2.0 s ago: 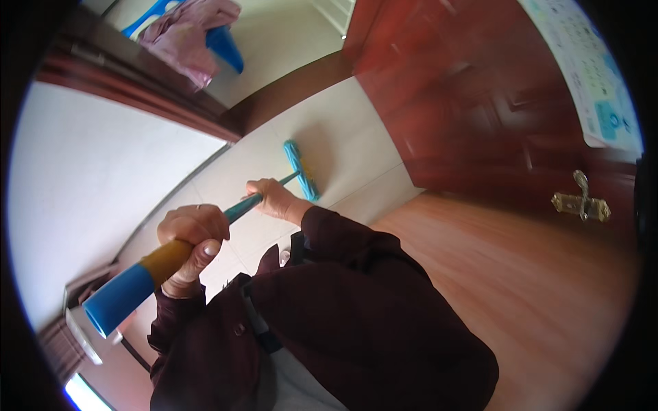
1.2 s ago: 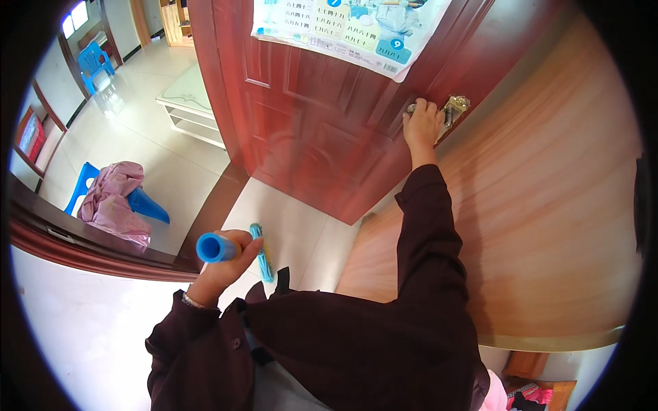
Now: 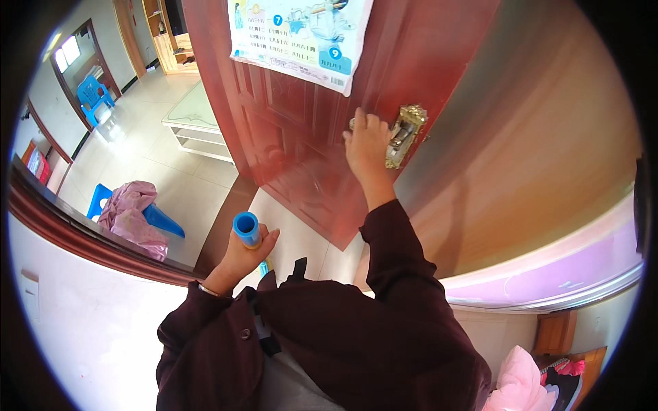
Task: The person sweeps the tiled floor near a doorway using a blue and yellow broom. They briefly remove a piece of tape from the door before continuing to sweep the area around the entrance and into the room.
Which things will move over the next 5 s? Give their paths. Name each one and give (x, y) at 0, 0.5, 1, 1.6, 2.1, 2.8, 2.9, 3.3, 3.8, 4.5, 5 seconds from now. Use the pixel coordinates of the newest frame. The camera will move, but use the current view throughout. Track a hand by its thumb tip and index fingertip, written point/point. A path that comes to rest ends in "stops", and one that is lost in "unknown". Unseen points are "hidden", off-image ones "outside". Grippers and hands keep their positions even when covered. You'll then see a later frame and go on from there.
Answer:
blue and yellow broom: (248, 230) (225, 293) (213, 316) (209, 336) (197, 335) (251, 284) (259, 266) (297, 188) (322, 153) (316, 156) (300, 163)
dark red wooden door: (324, 108) (262, 142) (198, 146) (166, 144) (174, 169) stops
left hand: (275, 234)/(264, 248) (242, 293)/(233, 308) (227, 318)/(222, 326) (222, 330)/(220, 337) (214, 322)/(212, 324) (217, 309)/(216, 318) (228, 271)/(228, 276) (291, 137)/(285, 146) (332, 109)/(324, 111) (315, 114)/(310, 114) (295, 126)/(290, 125)
right hand: (346, 131)/(355, 114) (322, 147)/(368, 123) (197, 212)/(208, 182) (136, 237)/(134, 219) (178, 257)/(168, 246) (268, 270)/(267, 265) (280, 258)/(281, 254) (308, 217)/(312, 214) (319, 178)/(325, 182) (321, 180)/(327, 181) (305, 186)/(312, 186)

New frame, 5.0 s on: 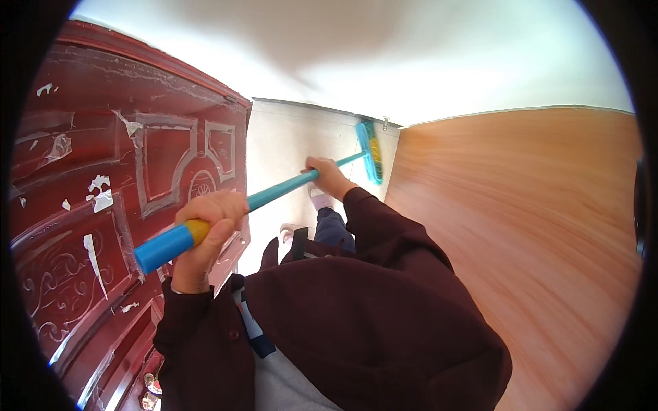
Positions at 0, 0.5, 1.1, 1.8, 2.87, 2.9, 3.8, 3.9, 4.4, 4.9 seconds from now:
blue and yellow broom: (280, 190) (251, 208) (214, 237) (205, 279) (173, 363) (172, 361) (168, 380) (164, 386) (173, 391) (169, 382)
piece of clear tape: hidden hidden hidden hidden (103, 357) (101, 364) (95, 388) (96, 400) stops
left hand: (233, 224)/(221, 225) (213, 277)/(200, 281) (185, 297)/(179, 308) (184, 343)/(174, 350) (189, 365)/(168, 353) (189, 364)/(170, 353) (168, 377)/(153, 381) (164, 381)/(149, 387) (157, 387)/(143, 388) (144, 378)/(135, 380)
right hand: (303, 170)/(312, 169) (275, 184)/(280, 180) (234, 200)/(235, 195) (231, 240)/(234, 236) (122, 354)/(109, 360) (111, 365)/(100, 376) (131, 388)/(126, 390) (115, 394)/(112, 405) (92, 400)/(97, 407) (90, 395)/(95, 403)

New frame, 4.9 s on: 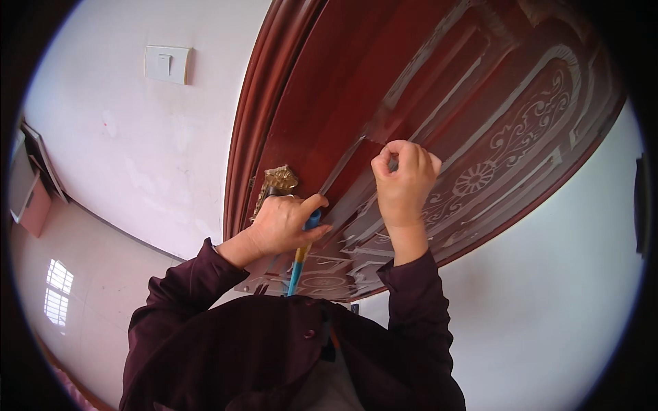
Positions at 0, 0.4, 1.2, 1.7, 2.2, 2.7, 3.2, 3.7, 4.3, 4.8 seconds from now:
blue and yellow broom: (301, 254) (306, 257) (308, 254) (312, 257) (316, 256) (314, 258) (320, 259) (325, 300) (348, 352) (356, 314)
piece of clear tape: (378, 142) (368, 138) (372, 143) (367, 140) (374, 134) (378, 137) (381, 167) stops
left hand: (326, 228)/(319, 204) (329, 231)/(320, 212) (327, 228)/(317, 215) (335, 227)/(323, 215) (338, 229)/(322, 222) (337, 231)/(323, 223) (338, 232)/(326, 223) (360, 301)/(367, 285) (359, 350)/(365, 341) (369, 327)/(370, 320)
right hand: (389, 150)/(391, 152) (369, 141)/(381, 136) (385, 141)/(389, 145) (375, 146)/(384, 138) (385, 139)/(391, 138) (364, 162)/(367, 156) (359, 212)/(365, 205) (293, 304)/(297, 302) (335, 352)/(338, 358) (342, 307)/(346, 313)

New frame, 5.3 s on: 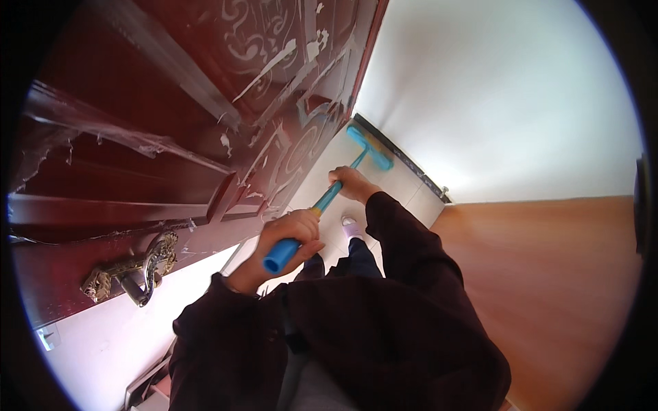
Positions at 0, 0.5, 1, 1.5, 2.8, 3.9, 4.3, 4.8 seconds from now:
blue and yellow broom: (327, 198) (317, 245) (349, 256) (345, 214) (427, 348) hidden hidden (526, 13)
left hand: (322, 245)/(309, 246) (319, 302)/(306, 309) (360, 363)/(347, 375) (356, 314)/(342, 317) outside outside (495, 295)/(513, 248) (453, 188)/(443, 184)
right hand: (332, 185)/(335, 183) (311, 228)/(322, 224) (336, 196)/(345, 201) (330, 174)/(338, 177) (370, 239)/(390, 222) unknown

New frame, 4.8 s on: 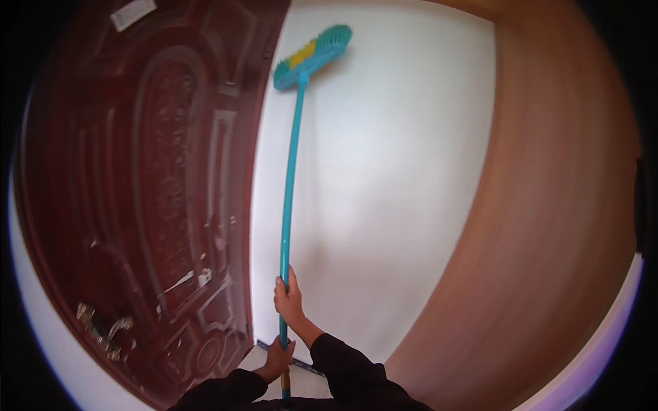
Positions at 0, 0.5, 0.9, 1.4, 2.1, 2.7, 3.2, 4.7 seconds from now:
blue and yellow broom: (287, 226) (292, 149) (275, 147) (312, 169) (452, 179) (429, 246) (414, 270) (431, 242)
left hand: (295, 343)/(289, 344) (278, 238)/(272, 239) (266, 229)/(261, 232) (329, 290)/(323, 298) (431, 293)/(421, 297) (394, 335)/(386, 339) (394, 335)/(383, 338) (418, 285)/(421, 276)
right hand: (277, 280)/(286, 264) (278, 165)/(289, 156) (261, 165)/(274, 156) (303, 228)/(319, 207) (436, 214)/(456, 194) (405, 270)/(430, 255) (423, 217)/(439, 211) (428, 217)/(436, 220)

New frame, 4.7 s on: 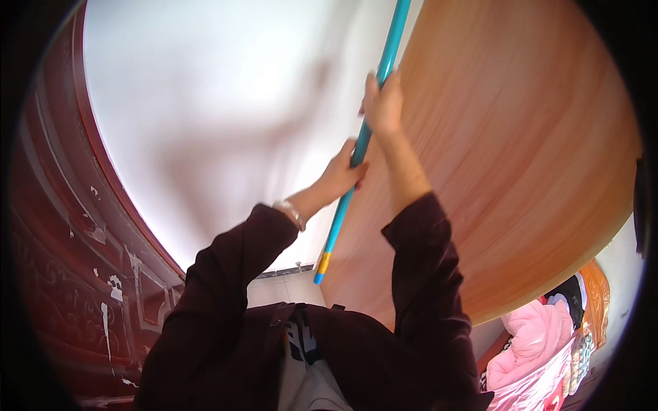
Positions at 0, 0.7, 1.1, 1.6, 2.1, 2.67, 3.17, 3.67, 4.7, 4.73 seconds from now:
blue and yellow broom: (374, 108) (327, 154) (311, 217) (224, 163) (144, 233) (196, 334) outside (272, 394) (270, 358) (269, 361)
left hand: (368, 165)/(364, 152) (305, 247)/(300, 241) (270, 334)/(268, 326) (231, 271)/(223, 269) (208, 297)/(199, 299) (261, 397)/(253, 398) outside outside (278, 378)/(276, 383) (278, 382)/(274, 388)
right hand: (369, 75)/(378, 79) (302, 186)/(308, 184) (268, 290)/(274, 285) (194, 205)/(198, 201) (128, 238)/(138, 241) (199, 357)/(205, 356) (259, 370)/(264, 374) (283, 331)/(283, 337) (267, 342)/(271, 338) (264, 347)/(269, 343)

